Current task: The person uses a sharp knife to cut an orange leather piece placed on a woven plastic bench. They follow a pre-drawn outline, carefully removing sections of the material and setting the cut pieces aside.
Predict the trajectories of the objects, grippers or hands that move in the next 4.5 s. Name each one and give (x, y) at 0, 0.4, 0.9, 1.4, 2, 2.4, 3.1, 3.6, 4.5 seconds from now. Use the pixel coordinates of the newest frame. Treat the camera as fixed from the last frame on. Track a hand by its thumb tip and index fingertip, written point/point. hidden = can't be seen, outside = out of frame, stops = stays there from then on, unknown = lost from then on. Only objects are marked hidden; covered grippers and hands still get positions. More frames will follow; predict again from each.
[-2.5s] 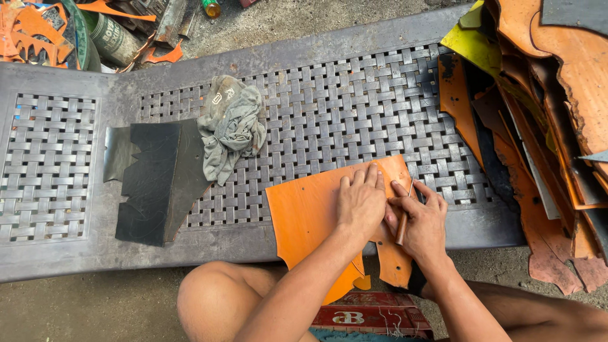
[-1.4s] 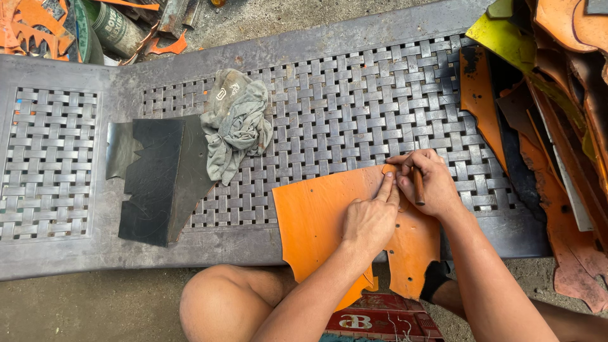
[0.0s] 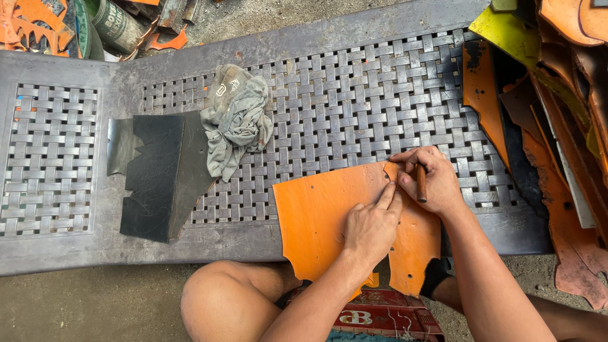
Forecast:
wooden-handled awl: (421, 181) (420, 179) (455, 235) (453, 161) (445, 153) (448, 191) (435, 251) (428, 243) (388, 151)
small curved orange leather template: (391, 178) (393, 174) (399, 190) (399, 179) (396, 177) (396, 177) hidden hidden (391, 200)
left hand: (385, 214)/(393, 195) (382, 193)/(387, 196) (390, 196)/(383, 182) (386, 197)/(385, 193) (386, 201)/(384, 200) (387, 197)/(384, 197) (399, 179)/(398, 185) (403, 182)/(403, 186) (416, 204)/(408, 199)
right hand: (401, 178)/(411, 173) (401, 178)/(411, 172) (436, 208)/(439, 211) (431, 141)/(418, 156) (418, 139)/(407, 156) (421, 171)/(417, 186) (420, 226)/(407, 220) (406, 219)/(400, 219) (368, 166)/(382, 174)

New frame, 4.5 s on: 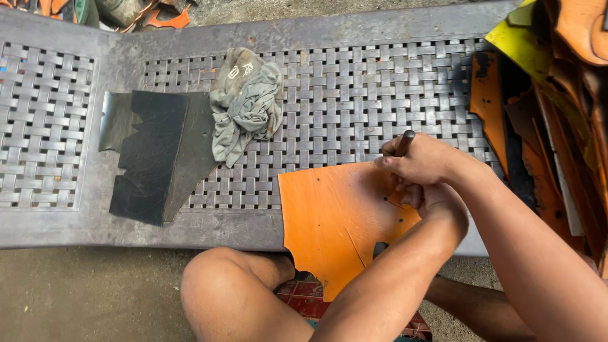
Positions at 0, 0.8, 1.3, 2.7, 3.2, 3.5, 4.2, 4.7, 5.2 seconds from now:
wooden-handled awl: (403, 147) (395, 150) (389, 147) (512, 215) (466, 253) (466, 255) (464, 259) (455, 262) (440, 243)
large orange leather sheet with holes: (347, 219) (347, 219) (347, 219) (347, 219) (367, 223) (368, 223) (360, 220) (349, 222) (344, 217)
small curved orange leather template: (397, 197) (393, 193) (393, 191) (402, 177) (383, 205) (383, 206) (390, 211) (415, 198) (417, 201)
left hand: (421, 201)/(414, 196) (414, 201)/(410, 187) (410, 198)/(408, 180) (408, 208)/(400, 192) (383, 236)/(373, 204) (387, 234)/(371, 203) (396, 232)/(376, 205) (425, 219)/(403, 197) (404, 214)/(409, 187)
right hand: (382, 161)/(394, 170) (379, 167)/(391, 175) (371, 153)/(384, 155) (490, 184)/(485, 183) (445, 236)/(455, 226) (445, 238)/(453, 228) (444, 245)/(447, 234) (440, 244)/(441, 233) (417, 229)/(433, 218)

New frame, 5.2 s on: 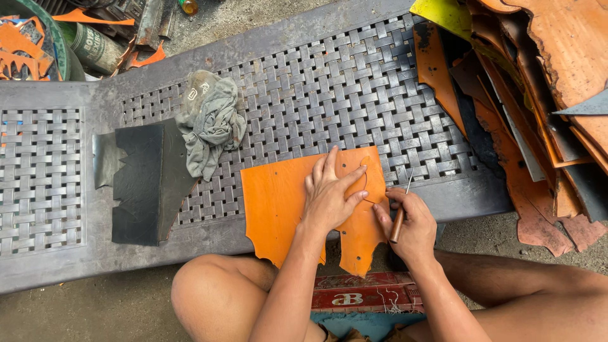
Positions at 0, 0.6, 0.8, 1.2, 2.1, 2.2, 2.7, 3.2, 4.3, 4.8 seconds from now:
left hand: (364, 196)/(365, 170) (365, 202)/(363, 173) (363, 203)/(364, 174) (355, 211)/(363, 173) (358, 193)/(357, 164) (358, 192)/(360, 166) (364, 198)/(365, 173) (365, 200)/(365, 172) (354, 187)/(365, 170) (348, 185)/(365, 168)

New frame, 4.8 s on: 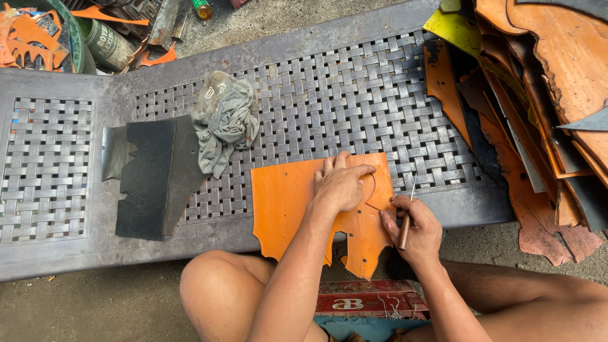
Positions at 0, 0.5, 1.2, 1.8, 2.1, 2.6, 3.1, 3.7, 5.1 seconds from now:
wooden-handled awl: (406, 225) (404, 226) (449, 171) (432, 164) (430, 165) (424, 213) (434, 241) (434, 216) (509, 213)
small curved orange leather template: (381, 189) (383, 190) (389, 176) (389, 175) (390, 176) (387, 175) (388, 195) (392, 199) hidden
left hand: (358, 185)/(374, 170) (377, 205)/(374, 171) (377, 200)/(376, 200) (375, 195)/(376, 189) (371, 198)/(374, 195) (373, 192)/(372, 195) (376, 185)/(375, 189) (378, 188)/(379, 188) (383, 187)/(384, 189)
right hand: (381, 214)/(394, 203) (381, 215)/(393, 203) (429, 149)/(413, 153) (409, 151)/(397, 161) (406, 151)/(395, 161) (404, 190)/(409, 204) (414, 214)/(402, 218) (411, 196)/(399, 207) (473, 175)/(476, 181)

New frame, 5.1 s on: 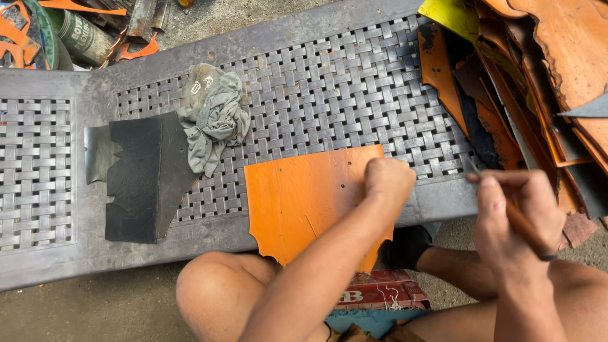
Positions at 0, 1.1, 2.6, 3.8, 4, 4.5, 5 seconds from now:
wooden-handled awl: (518, 219) (367, 151) (423, 154) (412, 217) (450, 218) (374, 141) (367, 148)
small curved orange leather template: hidden (372, 190) (371, 174) (382, 180) (383, 168) (374, 191) (373, 193)
left hand: (382, 184)/(383, 187) (398, 192)/(392, 183) (398, 192)/(392, 190) (380, 199)/(373, 179) (379, 185)/(377, 189) (393, 201)/(388, 198) (390, 198)/(386, 191)
right hand: (480, 179)/(483, 184) (350, 169)/(364, 179) (398, 150)/(403, 143) (387, 207)/(407, 201) (430, 181)/(427, 181) (355, 156)/(367, 166) (353, 165)/(367, 173)

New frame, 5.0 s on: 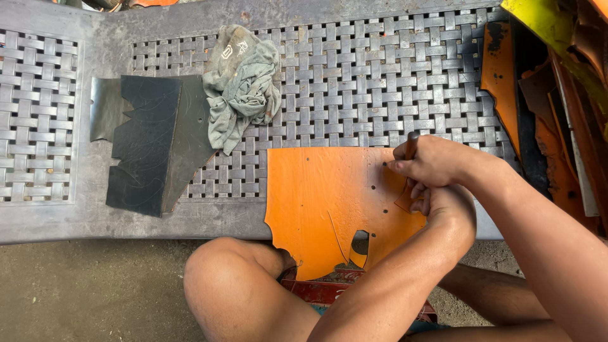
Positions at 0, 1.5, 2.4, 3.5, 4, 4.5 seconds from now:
wooden-handled awl: (410, 149) (417, 120) (573, 242) (461, 315) (425, 319) (460, 322)
large orange leather sheet with holes: (343, 206) (343, 206) (343, 206) (404, 165) (404, 170) (404, 170)
small curved orange leather template: (406, 198) (408, 188) (412, 188) (368, 165) (363, 159) (349, 155)
left hand: (425, 206)/(421, 197) (428, 210)/(421, 202) (412, 231)/(408, 232) (382, 200)/(355, 168) (376, 183)/(349, 173) (358, 175)/(339, 154)
right hand: (393, 166)/(405, 176) (398, 132)/(412, 144) (549, 205)/(538, 204) (435, 288)/(446, 292) (395, 294)/(404, 291) (426, 294)/(433, 294)

